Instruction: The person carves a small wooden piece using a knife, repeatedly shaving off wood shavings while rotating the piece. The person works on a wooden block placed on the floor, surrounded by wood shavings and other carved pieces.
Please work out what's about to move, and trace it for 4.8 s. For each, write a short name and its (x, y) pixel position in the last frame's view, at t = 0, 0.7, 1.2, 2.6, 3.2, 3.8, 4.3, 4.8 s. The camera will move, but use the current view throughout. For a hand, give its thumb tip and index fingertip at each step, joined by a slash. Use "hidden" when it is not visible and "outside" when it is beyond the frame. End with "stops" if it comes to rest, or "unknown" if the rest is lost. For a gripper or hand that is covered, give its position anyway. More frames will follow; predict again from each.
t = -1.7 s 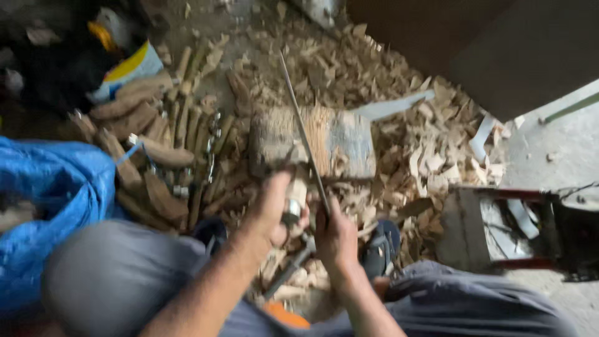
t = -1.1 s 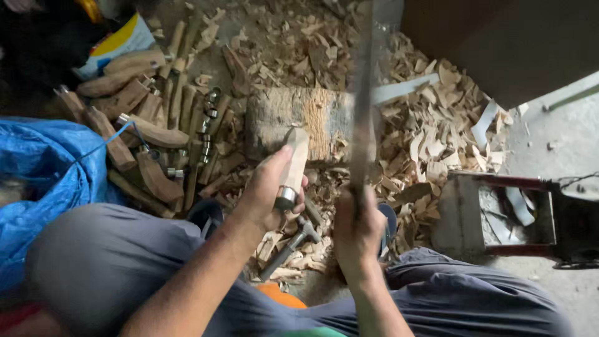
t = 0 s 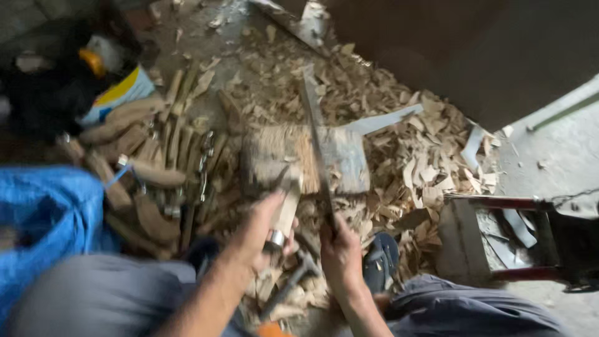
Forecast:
carved wooden handle with metal ferrule: (285, 211) (288, 205) (283, 192) (262, 173) (269, 145) (292, 163) (283, 176) (286, 168)
machete with orange handle: (319, 164) (308, 161) (326, 145) (327, 159) (329, 176) (331, 138) (325, 149) (305, 154)
left hand: (277, 178)/(292, 189) (285, 181)/(300, 189) (275, 191)/(288, 201) (250, 166)/(274, 160) (267, 151)/(250, 128) (303, 174)/(289, 151) (295, 179)/(281, 153) (300, 188)/(285, 161)
right hand: (326, 210)/(323, 204) (318, 222)/(316, 209) (328, 205)/(325, 201) (328, 216)/(326, 210) (324, 215)/(321, 214) (339, 215)/(340, 205) (332, 223)/(334, 214) (321, 214)/(325, 200)

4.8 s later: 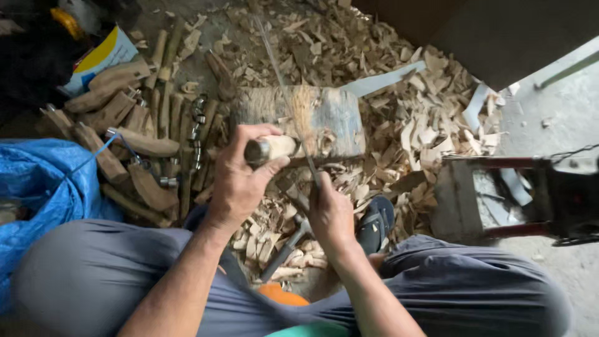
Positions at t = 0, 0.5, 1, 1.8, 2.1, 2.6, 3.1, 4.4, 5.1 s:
carved wooden handle with metal ferrule: (273, 148) (268, 155) (268, 166) (270, 142) (255, 133) (236, 133) (235, 135) (251, 135) (291, 171)
machete with orange handle: (298, 131) (305, 142) (311, 150) (311, 152) (306, 156) (302, 148) (300, 143) (317, 140) (314, 143)
left hand: (289, 168)/(271, 141) (280, 168)/(264, 146) (279, 166)/(261, 148) (271, 157)/(253, 130) (247, 130)/(251, 112) (203, 114)/(241, 97) (200, 116)/(239, 106) (266, 141)/(246, 121) (285, 162)/(296, 160)
right hand: (316, 194)/(320, 179) (318, 206)/(321, 189) (320, 190)/(322, 180) (314, 197)/(312, 189) (306, 197)/(304, 191) (297, 193)/(295, 192) (297, 193)/(295, 185) (311, 193)/(306, 189) (312, 197)/(313, 176)

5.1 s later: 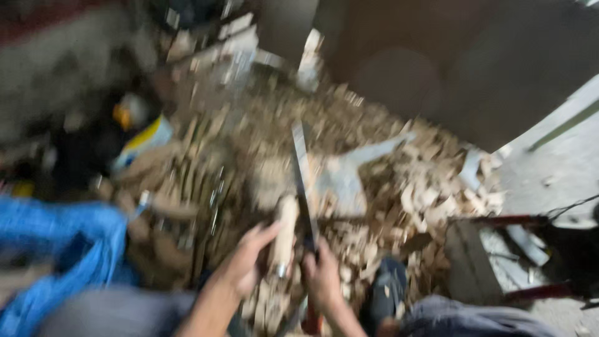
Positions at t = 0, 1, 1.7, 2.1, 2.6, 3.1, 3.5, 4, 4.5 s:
carved wooden handle with metal ferrule: (284, 232) (274, 229) (279, 233) (278, 233) (274, 237) stops
machete with orange handle: (307, 206) (313, 211) (302, 203) (291, 198) (326, 178) (303, 204) (311, 190) (297, 207) (296, 196)
left hand: (276, 224)/(289, 222) (272, 228)/(278, 223) (270, 217)/(286, 229) (269, 216)/(278, 226) (266, 220)/(276, 227) (264, 225)/(275, 232) (263, 224)/(272, 231) (262, 231)/(273, 236) (265, 231)/(269, 229)
right hand: (309, 257)/(309, 237) (306, 246)/(303, 243) (310, 250)/(309, 246) (313, 258)/(309, 246) (316, 254)/(316, 248) (321, 250)/(311, 258) (309, 251)/(306, 249) (312, 257)/(309, 247) (307, 242)/(306, 234)

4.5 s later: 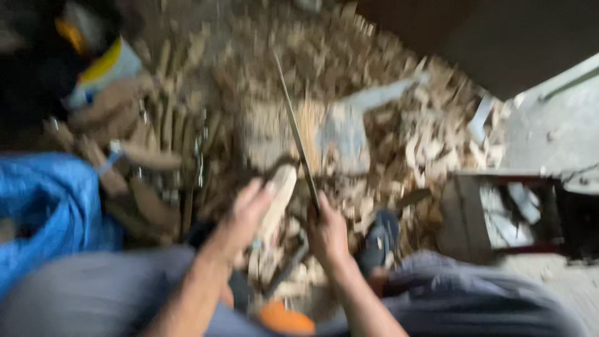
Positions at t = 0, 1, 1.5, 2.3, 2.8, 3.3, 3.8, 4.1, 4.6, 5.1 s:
carved wooden handle with metal ferrule: (276, 204) (269, 195) (261, 207) (274, 180) (286, 204) (301, 218) (276, 188) (271, 190) (265, 180) (264, 180)
machete with orange handle: (302, 154) (302, 156) (293, 169) (296, 169) (389, 134) (389, 142) (341, 142) (308, 145) (300, 156) (311, 161)
left hand: (268, 195)/(271, 190) (261, 191)/(278, 193) (253, 186)/(267, 193) (281, 227)/(281, 185) (281, 242)/(290, 200) (293, 256)/(304, 212) (287, 219)/(267, 180) (278, 218)/(258, 189) (255, 187)/(250, 178) (243, 192)/(247, 179)
right hand: (312, 206)/(311, 197) (313, 197)/(308, 185) (302, 202)/(302, 197) (298, 211)/(292, 213) (336, 209)/(332, 194) (343, 206)/(334, 204) (331, 202)/(322, 197) (318, 206)/(317, 195) (317, 209)/(318, 203) (316, 214)/(317, 206)

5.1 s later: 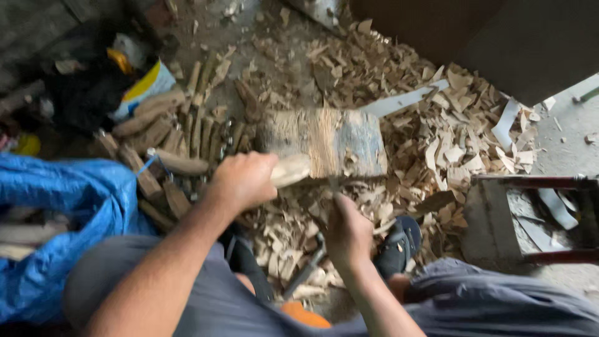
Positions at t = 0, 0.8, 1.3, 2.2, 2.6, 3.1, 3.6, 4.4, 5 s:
carved wooden handle with metal ferrule: (284, 171) (282, 166) (276, 154) (273, 145) (283, 133) (285, 140) (297, 144) (289, 141) (287, 142)
machete with orange handle: (329, 154) (338, 129) (322, 157) (317, 164) (310, 165) (310, 134) (327, 133) (316, 145) (331, 132)
left hand: (264, 182)/(268, 169) (261, 176)/(266, 161) (253, 163)/(266, 140) (258, 155)/(261, 116) (280, 134)/(273, 111) (290, 136)/(273, 126) (303, 155)/(294, 135) (299, 155)/(286, 124) (293, 160)/(278, 133)
right hand: (332, 206)/(334, 198) (339, 195)/(337, 182) (325, 206)/(324, 196) (318, 207)/(314, 213) (309, 206)/(304, 209) (327, 204)/(326, 197) (332, 204)/(329, 206) (328, 206)/(327, 196) (339, 207)/(336, 203)

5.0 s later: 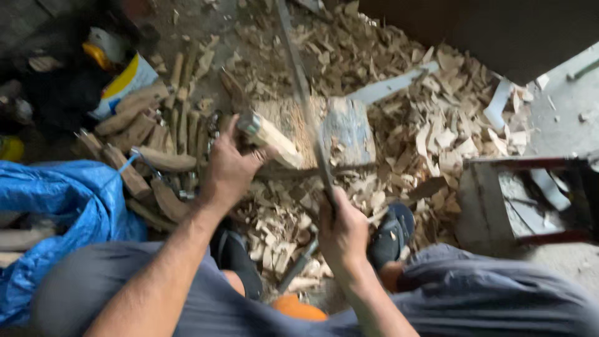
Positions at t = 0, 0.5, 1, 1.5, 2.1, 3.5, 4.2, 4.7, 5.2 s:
carved wooden handle with metal ferrule: (270, 139) (247, 131) (265, 133) (258, 145) (248, 164) (270, 165) (284, 168) stops
machete with orange handle: (313, 126) (317, 139) (310, 156) (309, 159) (309, 159) (321, 126) (313, 127) (314, 116) (309, 129)
left hand: (276, 157)/(260, 131) (258, 135)/(244, 114) (253, 128)/(259, 106) (244, 125)/(259, 109) (230, 120)/(267, 127) (269, 190)/(263, 184) (278, 201)/(270, 187) (279, 202)/(274, 188) (277, 198)/(276, 188)
right hand: (325, 202)/(322, 198) (322, 195)/(320, 191) (311, 203)/(306, 199) (305, 206)/(302, 201) (304, 206)/(300, 204) (316, 191)/(314, 190) (312, 189)/(310, 185) (312, 191)/(308, 181) (316, 189)/(313, 189)

